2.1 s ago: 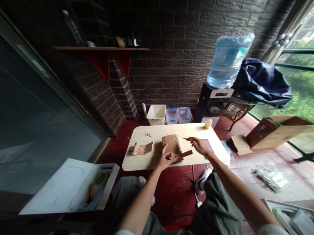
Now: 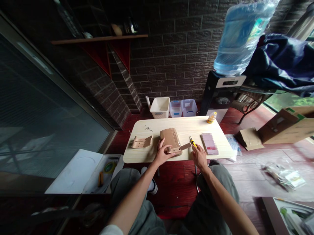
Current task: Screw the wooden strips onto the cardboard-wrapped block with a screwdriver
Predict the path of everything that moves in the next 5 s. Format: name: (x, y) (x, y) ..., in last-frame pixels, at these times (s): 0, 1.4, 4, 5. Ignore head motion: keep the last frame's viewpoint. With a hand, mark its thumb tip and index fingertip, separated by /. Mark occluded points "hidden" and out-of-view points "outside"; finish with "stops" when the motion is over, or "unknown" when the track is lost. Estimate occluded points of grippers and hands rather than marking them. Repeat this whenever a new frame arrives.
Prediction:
angled wooden strip with holes: (179, 149) (177, 151) (176, 149) (176, 155)
small dark screw: hidden hidden (145, 121) (179, 167)
left hand: (174, 154)/(172, 148) (170, 155)/(168, 150) (148, 121)/(148, 122) (178, 173)/(181, 169)
right hand: (195, 152)/(193, 145) (185, 152)/(186, 146) (191, 146)/(183, 146) (183, 173)/(181, 168)

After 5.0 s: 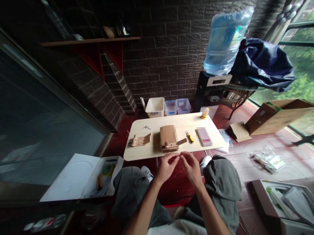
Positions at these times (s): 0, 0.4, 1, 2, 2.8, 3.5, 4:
small dark screw: (180, 154) (181, 159) (186, 149) (184, 140) (192, 142) (178, 140) (175, 142)
left hand: (179, 159)/(181, 155) (181, 162)/(181, 161) (166, 154)/(163, 149) (167, 147)/(166, 142) (174, 148)/(175, 141) (176, 147)/(175, 145) (176, 148)/(175, 145)
right hand: (183, 158)/(181, 155) (185, 164)/(182, 158) (188, 149)/(185, 148) (186, 142)/(184, 141) (194, 144)/(192, 143) (179, 140)/(178, 141) (177, 144)/(177, 145)

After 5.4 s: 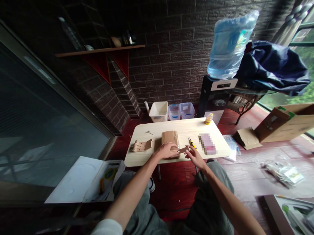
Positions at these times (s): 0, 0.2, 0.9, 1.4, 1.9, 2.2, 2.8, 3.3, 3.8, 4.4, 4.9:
left hand: (178, 153)/(177, 149) (177, 145)/(177, 145) (180, 151)/(181, 150) (179, 150)/(179, 150) (180, 150)/(180, 150) (179, 151)/(180, 150) (181, 153)/(180, 151) stops
right hand: (187, 152)/(185, 147) (192, 148)/(186, 146) (191, 147)/(183, 148) (191, 148)/(184, 154) (191, 148)/(184, 154) (189, 148)/(184, 148) (182, 153)/(180, 150) stops

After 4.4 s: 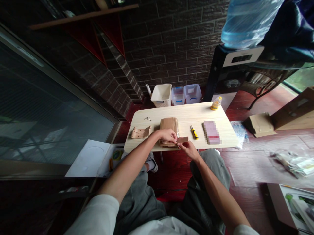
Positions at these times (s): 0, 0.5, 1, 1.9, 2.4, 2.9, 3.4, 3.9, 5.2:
yellow and black screwdriver: (194, 133) (194, 133) (194, 133) (194, 133) (194, 133) (194, 133) (193, 133) (197, 129) (175, 140)
left hand: (176, 144)/(177, 142) (176, 144)/(177, 142) (176, 144)/(177, 143) (175, 145)/(177, 143) (175, 139)/(176, 137) (162, 134)/(163, 131) (167, 150)/(163, 139) (172, 145)/(172, 144) (173, 144)/(173, 143)
right hand: (179, 145)/(177, 143) (179, 145)/(177, 142) (179, 145)/(177, 142) (179, 145)/(177, 143) (178, 145)/(178, 144) (186, 145)/(186, 143) (193, 136)/(196, 134) (194, 132)/(195, 134) (172, 141)/(174, 140)

